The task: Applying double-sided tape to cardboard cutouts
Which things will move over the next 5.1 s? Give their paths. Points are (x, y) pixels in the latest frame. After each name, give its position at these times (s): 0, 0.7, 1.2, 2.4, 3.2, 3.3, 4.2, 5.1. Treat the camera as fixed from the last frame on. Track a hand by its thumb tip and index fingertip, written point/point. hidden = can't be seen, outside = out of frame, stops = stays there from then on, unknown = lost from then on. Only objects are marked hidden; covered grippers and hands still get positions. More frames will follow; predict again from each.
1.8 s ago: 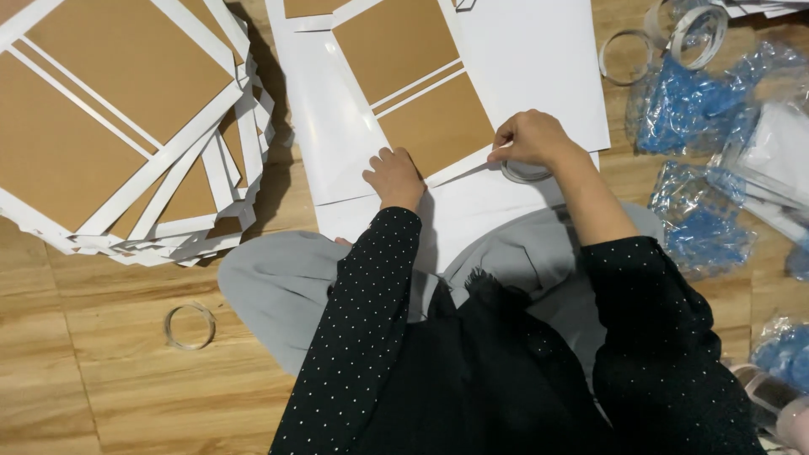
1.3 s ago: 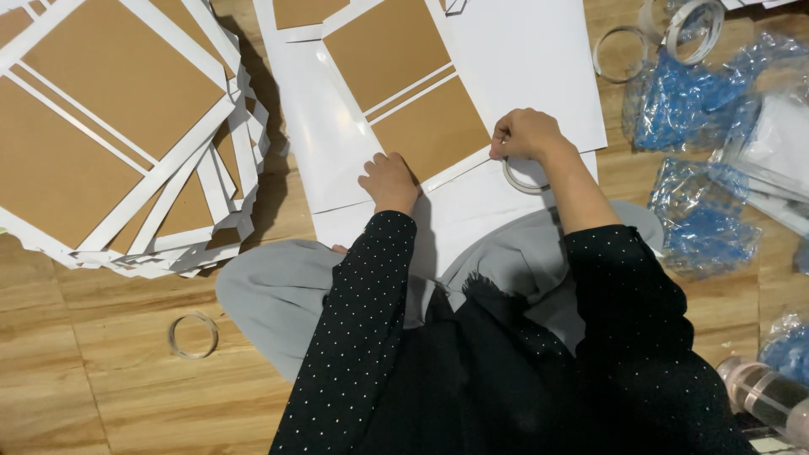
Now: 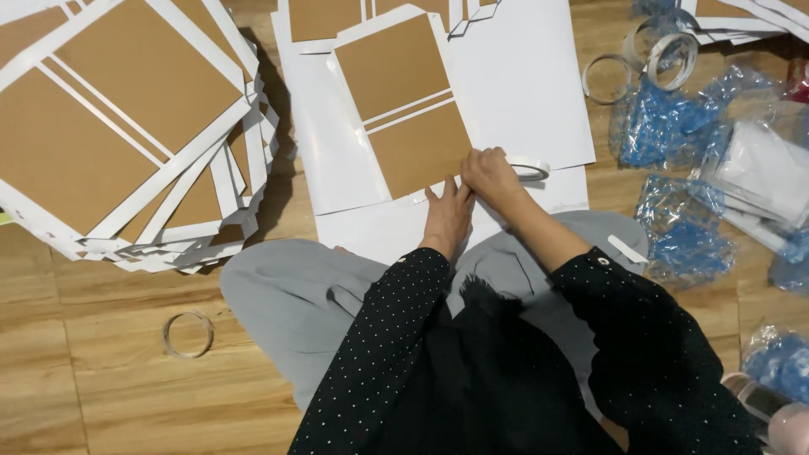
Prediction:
brown and white cardboard cutout: (408, 110) (407, 115) (412, 107) (151, 82) stops
brown and white cardboard cutout: (360, 6) (360, 6) (360, 6) (360, 6) (360, 6) (360, 6) outside (444, 149)
white double-sided tape roll: (525, 169) (504, 213) (504, 215) (526, 222) (512, 208) (510, 207) (501, 198) (528, 188)
left hand: (464, 218)/(470, 191) (367, 136)/(331, 113) (395, 117)/(387, 116) (365, 269)/(328, 269) (360, 251)/(336, 259) (363, 251)/(340, 255) (354, 31)/(359, 27) (387, 144)/(386, 130)
right hand: (479, 168)/(476, 165) (446, 187)/(473, 148) (450, 182)/(476, 148) (536, 193)/(547, 174) (510, 192)/(513, 171) (508, 188)/(510, 168) (498, 162)/(495, 154) (508, 167)/(530, 142)

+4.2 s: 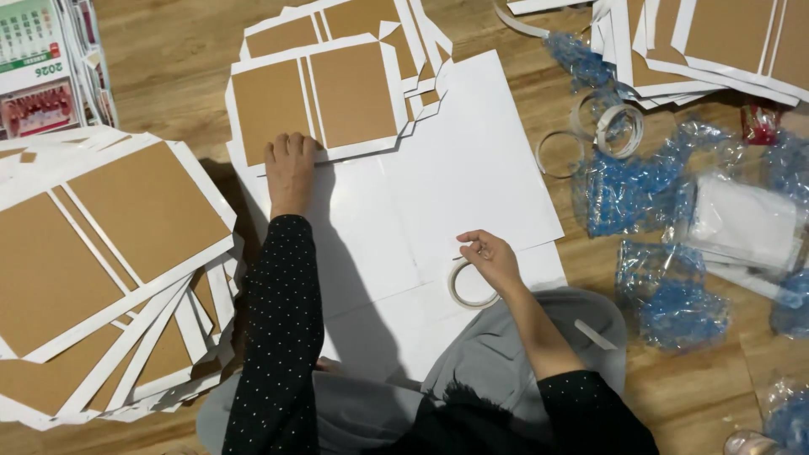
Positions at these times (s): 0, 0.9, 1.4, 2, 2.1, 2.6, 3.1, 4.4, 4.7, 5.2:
brown and white cardboard cutout: (312, 102) (408, 243) stops
white double-sided tape roll: (474, 283) (491, 289) (491, 290) (491, 290) (484, 289) (478, 292) (400, 351) stops
left hand: (302, 149)/(306, 146) (347, 258)/(344, 244) (49, 271)/(51, 263) (269, 341)/(288, 308) (341, 347)/(346, 325) (375, 311)/(378, 302) (388, 320)/(384, 316) (363, 315)/(363, 297) stops
right hand: (464, 251)/(460, 242) (466, 274)/(484, 249) outside (418, 320)/(423, 308) (468, 278)/(469, 262) (486, 259)/(493, 250) (407, 323)/(404, 310) (383, 314)/(388, 312) stops

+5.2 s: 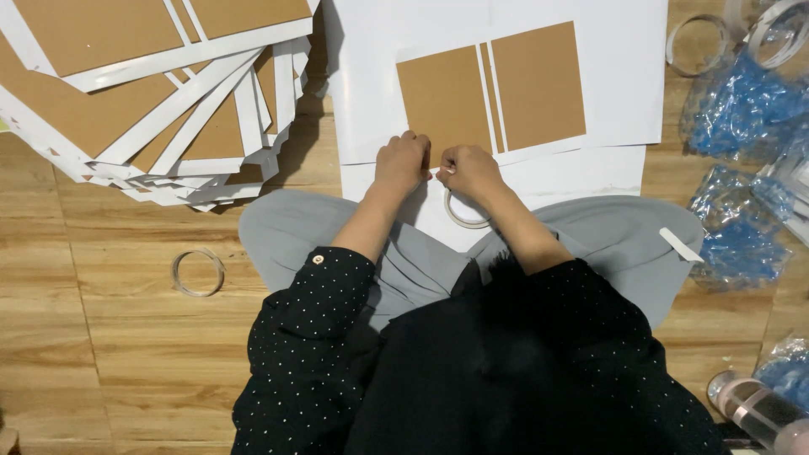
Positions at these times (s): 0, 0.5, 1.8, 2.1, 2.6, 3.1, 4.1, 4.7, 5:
brown and white cardboard cutout: (490, 97) (491, 99) (493, 99) (494, 98) (492, 99) (458, 69) (459, 85) stops
white double-sided tape roll: (470, 201) (520, 180) (628, 168) (629, 169) (624, 168) (564, 176) (581, 190) (579, 197) (576, 202)
left hand: (425, 176)/(423, 156) (419, 172)/(423, 147) (425, 178)/(423, 152) (425, 178)/(424, 152) (426, 177)/(423, 150) (483, 172)/(481, 124) (449, 165)/(411, 137) (437, 170)/(394, 141) (439, 178)/(397, 147)
right hand: (441, 174)/(447, 176) (481, 166)/(500, 158) (591, 144)/(597, 143) (594, 144)/(597, 143) (593, 139)/(597, 142) (543, 138)/(544, 141) (546, 149)/(546, 146) (541, 156)/(547, 153) (540, 160)/(546, 158)

